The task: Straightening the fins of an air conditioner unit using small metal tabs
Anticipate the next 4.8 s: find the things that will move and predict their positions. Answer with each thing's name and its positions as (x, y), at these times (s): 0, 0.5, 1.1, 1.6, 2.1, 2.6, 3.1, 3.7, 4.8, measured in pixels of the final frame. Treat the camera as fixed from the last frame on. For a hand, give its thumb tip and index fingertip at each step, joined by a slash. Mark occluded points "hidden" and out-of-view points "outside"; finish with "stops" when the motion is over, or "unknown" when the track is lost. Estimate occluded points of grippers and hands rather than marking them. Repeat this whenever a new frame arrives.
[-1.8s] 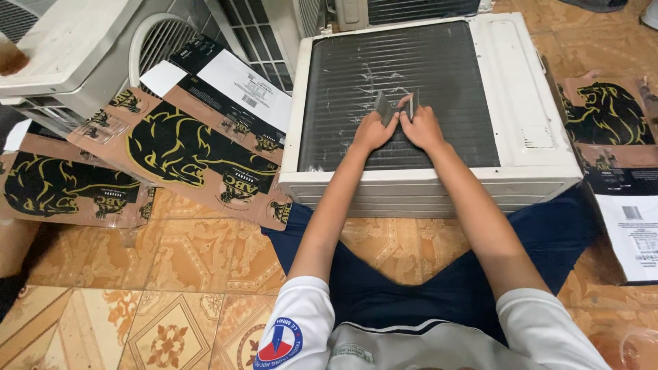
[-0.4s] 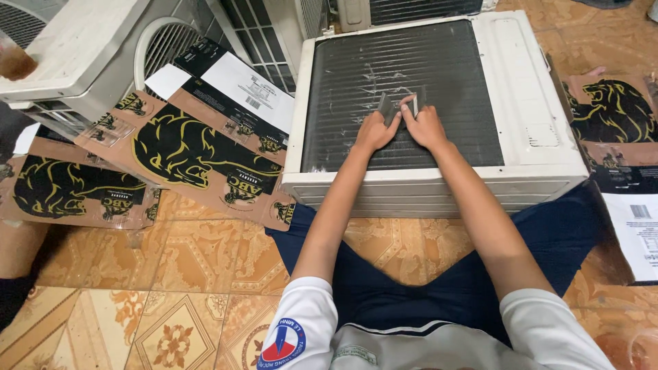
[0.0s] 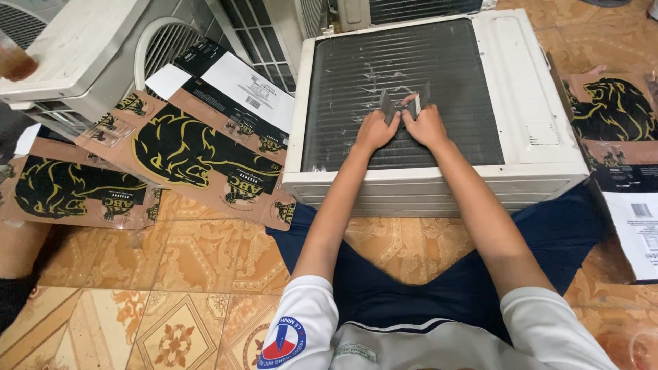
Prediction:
right hand: (395, 111)/(407, 113) (408, 111)/(404, 105) (409, 111)/(404, 109) (406, 111)/(401, 109) (404, 109)/(401, 108) (407, 112)/(401, 111) (403, 111)/(399, 111) (404, 113)/(399, 107) (395, 112)/(404, 116)

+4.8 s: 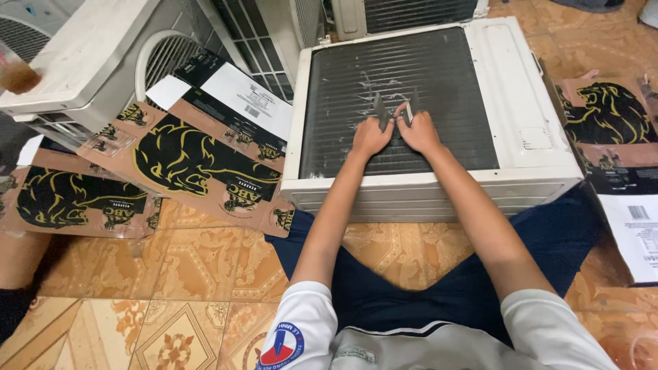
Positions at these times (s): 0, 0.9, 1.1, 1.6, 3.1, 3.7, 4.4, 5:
small grey metal tab: (410, 109) (415, 106) (411, 110) (411, 108) (425, 104) (422, 105) (430, 102) (428, 104)
right hand: (391, 119)/(400, 123) (399, 116)/(397, 117) (395, 117)/(400, 126) (402, 120)/(397, 115) (410, 112)/(407, 110) (409, 111)/(409, 113) (412, 110)/(409, 109) (412, 112)/(414, 113)

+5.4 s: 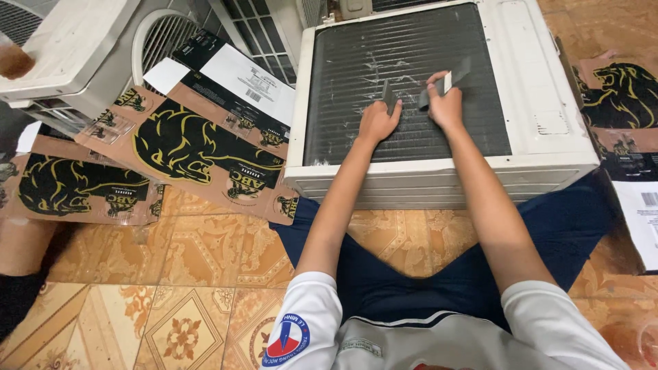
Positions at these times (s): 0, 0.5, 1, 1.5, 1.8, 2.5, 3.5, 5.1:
small grey metal tab: (389, 97) (387, 96) (387, 95) (388, 101) (387, 103) (406, 122) (404, 123) (408, 66)
small grey metal tab: (447, 81) (438, 85) (439, 84) (421, 97) (416, 99) (414, 101) (412, 104) (420, 49)
left hand: (396, 100)/(385, 123) (396, 101)/(384, 122) (396, 99)/(385, 122) (398, 100)/(385, 119) (396, 99)/(389, 108) (390, 120)/(404, 93) (385, 122)/(405, 99) (406, 59)/(408, 39)
right hand: (430, 86)/(425, 86) (424, 94)/(420, 92) (423, 94)/(420, 91) (415, 102)/(414, 98) (411, 106)/(413, 98) (417, 113)/(413, 97) (422, 115)/(411, 97) (419, 53)/(420, 42)

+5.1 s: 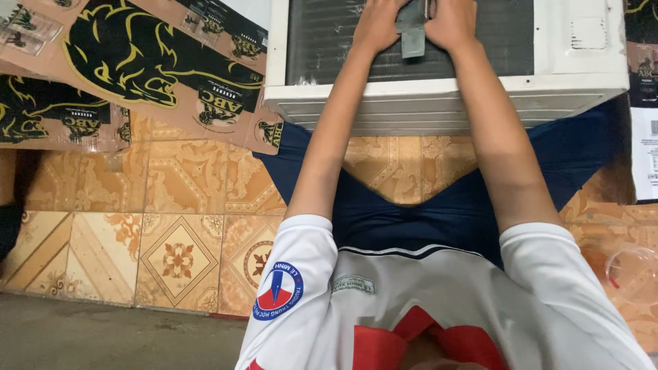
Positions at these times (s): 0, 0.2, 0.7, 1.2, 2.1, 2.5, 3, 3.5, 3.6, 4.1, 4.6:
small grey metal tab: (411, 31) (414, 44) (390, 36) (382, 44) (381, 44) (380, 44) (384, 50) (382, 50) (383, 44) (382, 51) (382, 51)
small grey metal tab: (428, 8) (427, 14) (440, 26) (438, 33) (438, 34) (439, 33) (437, 41) (437, 41) (439, 33) (438, 39) (438, 39)
left hand: (409, 21)/outside (414, 37)/(417, 0) (404, 36)/(400, 31) (403, 46)/(406, 32) (399, 49)/(400, 39) (399, 50)/(393, 38) (401, 57)/(394, 53) (399, 56)/(393, 54) (399, 56)/(393, 53) (398, 59)/(394, 59) (398, 59)/(393, 59)
right hand: (426, 14)/outside (426, 23)/(430, 5) (428, 22)/(423, 34) (426, 36)/(423, 42) (425, 34)/(421, 37) (426, 41)/(422, 39) (422, 49)/(422, 38) stops

